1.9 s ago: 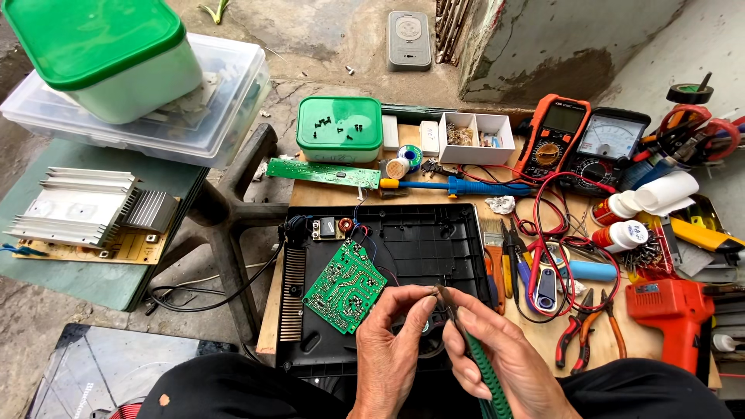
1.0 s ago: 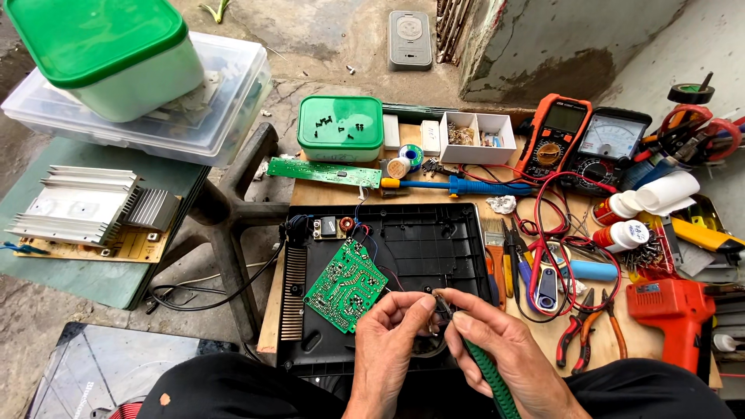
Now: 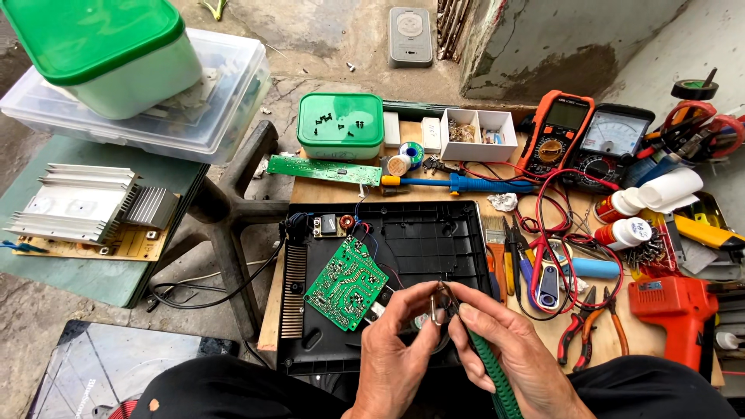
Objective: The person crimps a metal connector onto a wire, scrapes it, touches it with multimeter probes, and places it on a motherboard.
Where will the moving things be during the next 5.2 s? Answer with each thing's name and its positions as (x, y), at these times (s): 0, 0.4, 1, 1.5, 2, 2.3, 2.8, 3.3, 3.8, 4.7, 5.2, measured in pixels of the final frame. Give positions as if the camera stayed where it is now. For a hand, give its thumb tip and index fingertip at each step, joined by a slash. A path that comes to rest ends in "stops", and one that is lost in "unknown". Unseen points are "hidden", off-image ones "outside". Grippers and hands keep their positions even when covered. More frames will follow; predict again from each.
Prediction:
green utility knife: (483, 353) (482, 352) (483, 353) (479, 352) (478, 357) (481, 351) (576, 289) (565, 274) stops
green circuit board with heatsink: (346, 284) (346, 284) (346, 284) (346, 284) (346, 284) (346, 284) (346, 284) (346, 284) (346, 284) (346, 284) (361, 279)
thin wire with metal connector: (434, 301) (432, 295) (428, 292) (431, 300) (428, 291) (429, 293) (440, 302) (424, 309) (400, 316) (374, 261) (373, 247)
left hand: (434, 307)/(436, 286) (430, 303)/(432, 292) (428, 301)/(432, 293) (429, 309)/(434, 292) (427, 297)/(430, 294) (425, 297)/(432, 299) (431, 301)/(435, 311) (427, 311)/(437, 327) (362, 305)/(380, 291) (347, 253)/(352, 247) (351, 259)/(349, 242)
right hand: (462, 313)/(441, 286) (465, 310)/(440, 286) (464, 312)/(440, 287) (464, 311)/(439, 287) (457, 315)/(433, 286) (474, 303)/(449, 281) (466, 309)/(459, 282) (440, 321)/(439, 319) (406, 311)/(406, 319) (380, 253)/(378, 256) (375, 251)/(378, 249)

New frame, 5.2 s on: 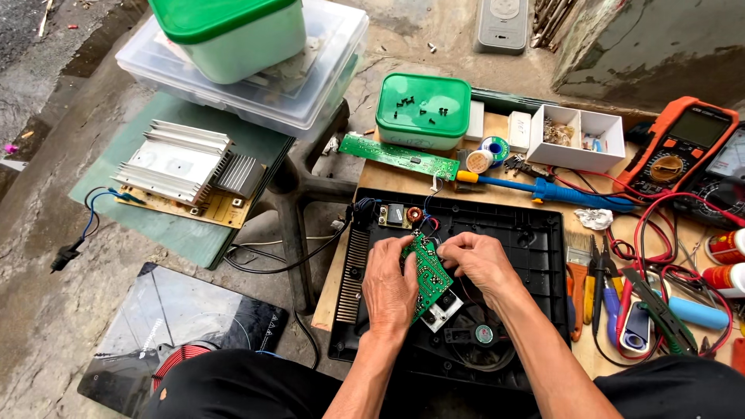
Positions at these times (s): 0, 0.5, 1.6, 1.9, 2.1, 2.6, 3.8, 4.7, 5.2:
left hand: (413, 257)/(413, 239) (413, 240)/(407, 237) (424, 240)/(413, 234) (424, 240)/(413, 234) (422, 242)/(411, 231) (427, 244)/(427, 239) (426, 235)/(427, 234) (427, 237)/(428, 233) (396, 239)/(394, 231)
right hand: (437, 251)/(440, 250) (440, 254)/(442, 251) (444, 251)/(442, 245) (443, 251)/(439, 246) (442, 250)/(439, 245) (444, 252)/(438, 246) (436, 242)/(431, 237) stops

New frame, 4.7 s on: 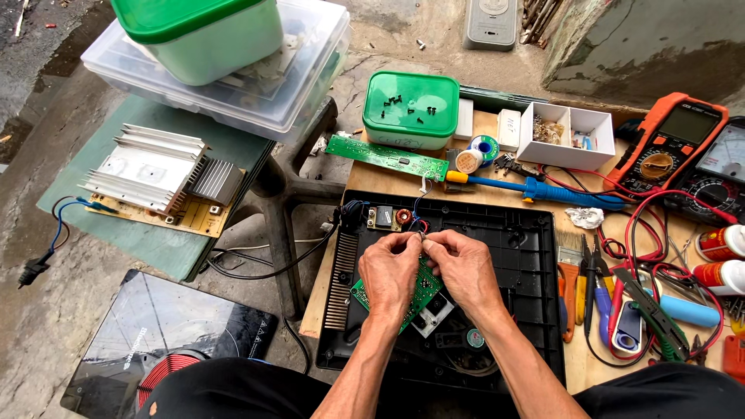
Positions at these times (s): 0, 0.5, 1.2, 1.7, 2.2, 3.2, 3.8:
left hand: (417, 238)/(419, 234) (386, 241)/(385, 232) (406, 241)/(401, 237) (403, 239)/(403, 233) (407, 238)/(405, 233) stops

